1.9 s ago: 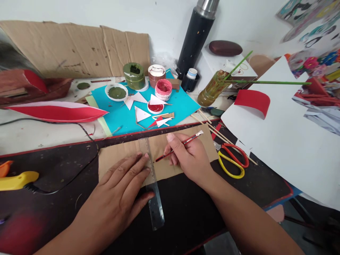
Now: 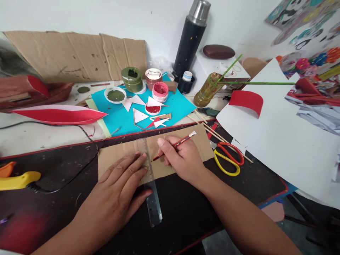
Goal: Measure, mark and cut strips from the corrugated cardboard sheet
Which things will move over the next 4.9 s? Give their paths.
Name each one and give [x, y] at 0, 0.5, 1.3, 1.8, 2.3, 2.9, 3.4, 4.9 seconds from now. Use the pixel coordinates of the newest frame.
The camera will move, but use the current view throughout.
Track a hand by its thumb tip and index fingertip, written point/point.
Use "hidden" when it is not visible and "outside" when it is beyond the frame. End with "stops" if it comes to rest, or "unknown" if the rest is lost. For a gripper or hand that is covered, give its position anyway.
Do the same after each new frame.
clear plastic ruler: [149, 181] [149, 181] [154, 205] [160, 207] [152, 194] [165, 203] [169, 202] [164, 199]
red pencil: [175, 146] [174, 146] [180, 143] [179, 143] [179, 141] [180, 143] [179, 139] [186, 137]
left hand: [149, 187]/[149, 170] [149, 188]/[149, 170] [151, 200]/[153, 185] [163, 212]/[160, 186] [143, 210]/[147, 183] [153, 211]/[161, 187] [168, 210]/[170, 187] [165, 201]/[165, 180]
right hand: [158, 139]/[159, 156] [158, 139]/[159, 156] [167, 129]/[165, 149] [167, 129]/[165, 148] [164, 133]/[159, 143] [170, 133]/[161, 146] [172, 127]/[164, 143] [178, 123]/[168, 138]

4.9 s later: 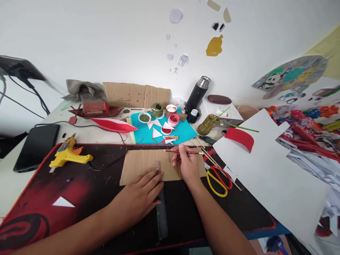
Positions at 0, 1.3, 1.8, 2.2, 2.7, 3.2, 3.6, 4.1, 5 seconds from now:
clear plastic ruler: [160, 199] [162, 183] [163, 184] [163, 181] stops
red pencil: [184, 152] [186, 151] [184, 150] [191, 149] [191, 148] [193, 151] [193, 152] [191, 153] [189, 158]
left hand: [161, 201]/[164, 184] [160, 182]/[165, 171] [161, 182]/[165, 168] [160, 181]/[165, 166] [160, 181]/[167, 165] [160, 182]/[166, 165] [160, 181]/[168, 164] [160, 182]/[168, 163] [161, 181]/[164, 167]
right hand: [180, 141]/[172, 151] [182, 140]/[174, 150] [181, 140]/[173, 151] [187, 137]/[179, 150] [188, 137]/[179, 149] [189, 141]/[182, 152] [189, 143]/[181, 154] [187, 144]/[179, 154] [183, 149]/[176, 163]

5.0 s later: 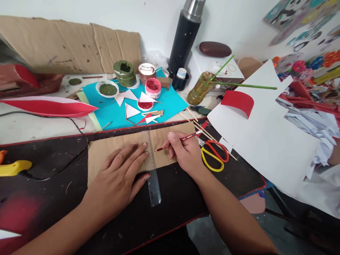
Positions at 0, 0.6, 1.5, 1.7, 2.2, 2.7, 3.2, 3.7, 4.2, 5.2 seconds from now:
clear plastic ruler: [150, 169] [150, 168] [150, 168] [150, 168] [150, 168] [150, 168] [150, 168] [150, 168] [154, 173] [133, 168]
left hand: [147, 172]/[149, 154] [147, 172]/[150, 153] [147, 172]/[151, 153] [147, 172]/[152, 153] [148, 172]/[152, 152] [147, 173]/[150, 153] [148, 172]/[150, 154] [148, 173]/[150, 153] [147, 176]/[148, 160] [132, 196]/[125, 169]
right hand: [169, 131]/[163, 148] [166, 131]/[162, 149] [165, 133]/[160, 150] [165, 133]/[160, 149] [165, 133]/[160, 150] [165, 133]/[160, 149] [164, 133]/[160, 150] [164, 133]/[160, 150] [175, 125]/[167, 143] [171, 127]/[167, 144]

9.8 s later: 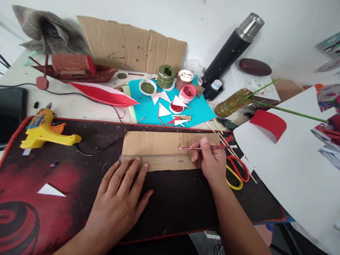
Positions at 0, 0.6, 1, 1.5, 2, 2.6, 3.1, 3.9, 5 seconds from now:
red pencil: [208, 148] [207, 147] [206, 147] [155, 146] [143, 146] [142, 147] [147, 148] [184, 150] [182, 150]
right hand: [200, 136]/[191, 150] [200, 134]/[192, 148] [199, 134]/[191, 148] [142, 136]/[142, 153] [127, 139]/[129, 153] [126, 142]/[127, 155] [130, 143]/[134, 158] [172, 143]/[169, 156] [169, 143]/[166, 156]

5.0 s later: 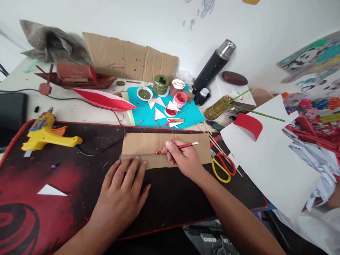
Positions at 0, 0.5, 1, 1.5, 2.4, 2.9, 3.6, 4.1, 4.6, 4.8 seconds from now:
clear plastic ruler: [150, 161] [148, 162] [149, 162] [158, 163] [175, 159] stops
red pencil: [177, 147] [151, 147] [144, 142] [203, 139] [209, 141] [209, 142] [205, 143] [204, 143] [190, 146] [187, 146]
left hand: [149, 181]/[147, 162] [150, 181]/[146, 161] [149, 182]/[146, 163] [156, 184]/[153, 165] [175, 181]/[172, 160] [174, 181]/[174, 160] [174, 181]/[177, 159] [174, 181]/[173, 161] stops
right hand: [165, 140]/[163, 154] [136, 142]/[138, 156] [129, 136]/[130, 150] [198, 129]/[190, 141] [206, 130]/[193, 142] [205, 130]/[193, 143] [201, 132]/[190, 145] [199, 131]/[188, 146] [181, 138]/[175, 153] [179, 139]/[172, 152]

